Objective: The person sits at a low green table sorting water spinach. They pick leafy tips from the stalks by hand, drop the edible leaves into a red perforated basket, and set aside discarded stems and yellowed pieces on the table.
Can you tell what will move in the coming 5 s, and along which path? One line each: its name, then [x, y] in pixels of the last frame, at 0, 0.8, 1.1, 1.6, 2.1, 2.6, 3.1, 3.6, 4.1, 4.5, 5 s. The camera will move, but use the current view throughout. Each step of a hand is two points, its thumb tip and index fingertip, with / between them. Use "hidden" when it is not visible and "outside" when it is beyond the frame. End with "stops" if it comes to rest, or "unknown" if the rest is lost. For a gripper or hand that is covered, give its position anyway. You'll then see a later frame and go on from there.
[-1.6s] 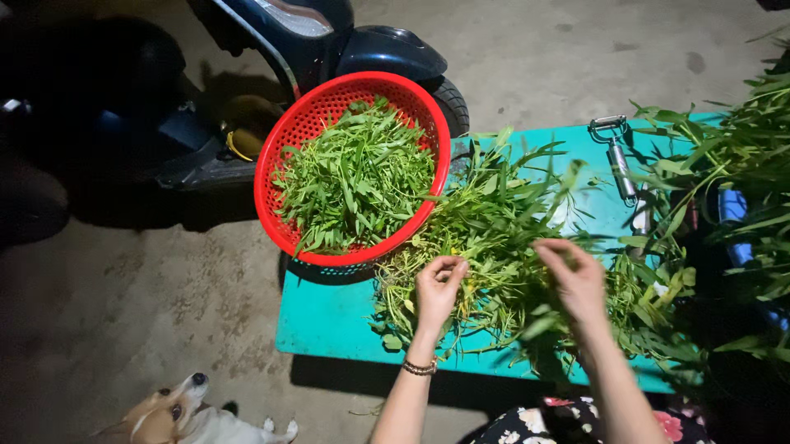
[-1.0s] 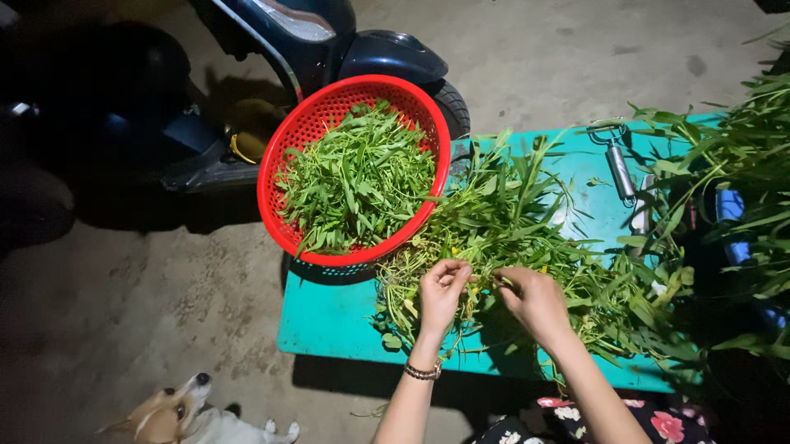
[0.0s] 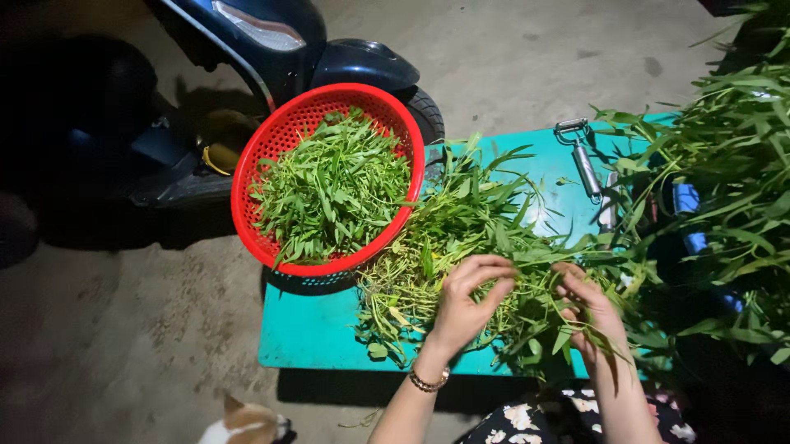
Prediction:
leafy water spinach stalk: [549, 300] [549, 303] [547, 302] [546, 312] [542, 315] [574, 336] [603, 325] [536, 297] hidden hidden hidden
leafy water spinach stalk: hidden hidden hidden hidden hidden hidden hidden hidden hidden [496, 252] [513, 259]
left hand: [512, 283]/[512, 270] [516, 283]/[518, 277] [511, 283]/[516, 277] [519, 293]/[523, 285] [509, 287]/[501, 277] [556, 282]/[545, 278] [611, 337]/[598, 267] [530, 276]/[532, 259] [340, 153]/[285, 120] [474, 260]/[468, 250] [468, 273]/[463, 270]
right hand: [565, 271]/[554, 264] [561, 276]/[551, 271] [570, 272]/[568, 272] [567, 275]/[562, 277] [561, 278]/[558, 283] [580, 294]/[577, 288] [628, 277]/[617, 269] [638, 268]/[596, 252] [603, 284]/[586, 278] [598, 306]/[589, 299] [531, 307]/[527, 292]

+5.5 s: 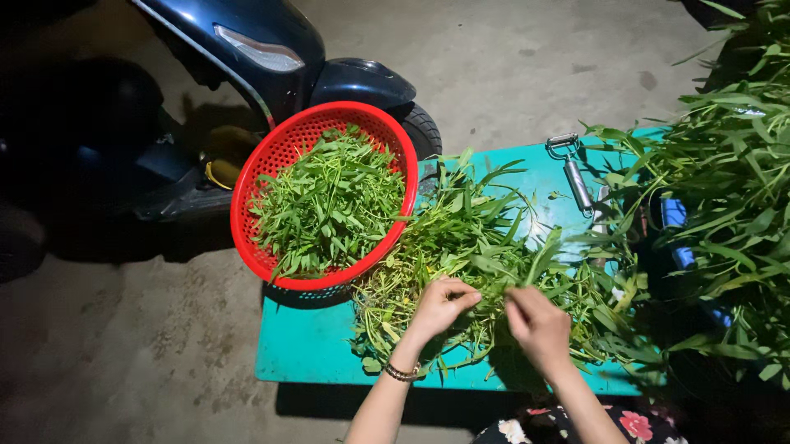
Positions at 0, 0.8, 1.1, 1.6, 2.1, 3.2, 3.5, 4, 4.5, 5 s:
leafy water spinach stalk: [516, 274] [590, 296] [595, 294] [629, 258] [581, 282] [496, 285] [455, 299] hidden hidden hidden
left hand: [477, 297]/[475, 295] [580, 320]/[596, 313] [573, 315]/[569, 308] [554, 290]/[555, 267] [569, 300]/[571, 289] [516, 329]/[532, 308] [453, 306]/[457, 300] [422, 247]/[420, 240] [443, 288]/[439, 282] [461, 309]/[461, 303]
right hand: [512, 299]/[510, 289] [597, 346]/[586, 345] [597, 347]/[585, 343] [652, 344]/[641, 338] [602, 356]/[591, 349] [566, 358]/[550, 346] [545, 361]/[536, 329] [558, 350]/[546, 334] [548, 346]/[539, 334] [493, 318]/[482, 290]

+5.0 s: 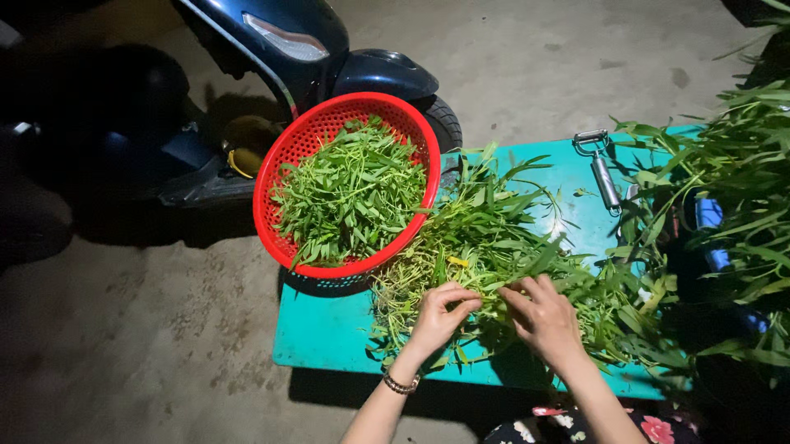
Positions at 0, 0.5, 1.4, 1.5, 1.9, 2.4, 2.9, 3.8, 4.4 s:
leafy water spinach stalk: [516, 276] [579, 304] [579, 337] [576, 335] [584, 332] [589, 317] [561, 321] [543, 323] hidden
left hand: [478, 305]/[478, 298] [482, 292]/[481, 268] [575, 329]/[582, 328] [575, 317]/[579, 316] [582, 322]/[588, 319] [592, 318]/[593, 300] [561, 307]/[570, 302] [539, 312]/[541, 297] [416, 246]/[416, 235]
right hand: [511, 315]/[500, 286] [615, 281]/[609, 272] [598, 311]/[584, 298] [602, 310]/[589, 296] [615, 303]/[604, 289] [640, 296]/[633, 284] [606, 309]/[605, 298] [559, 303]/[558, 296] [628, 296]/[659, 266]

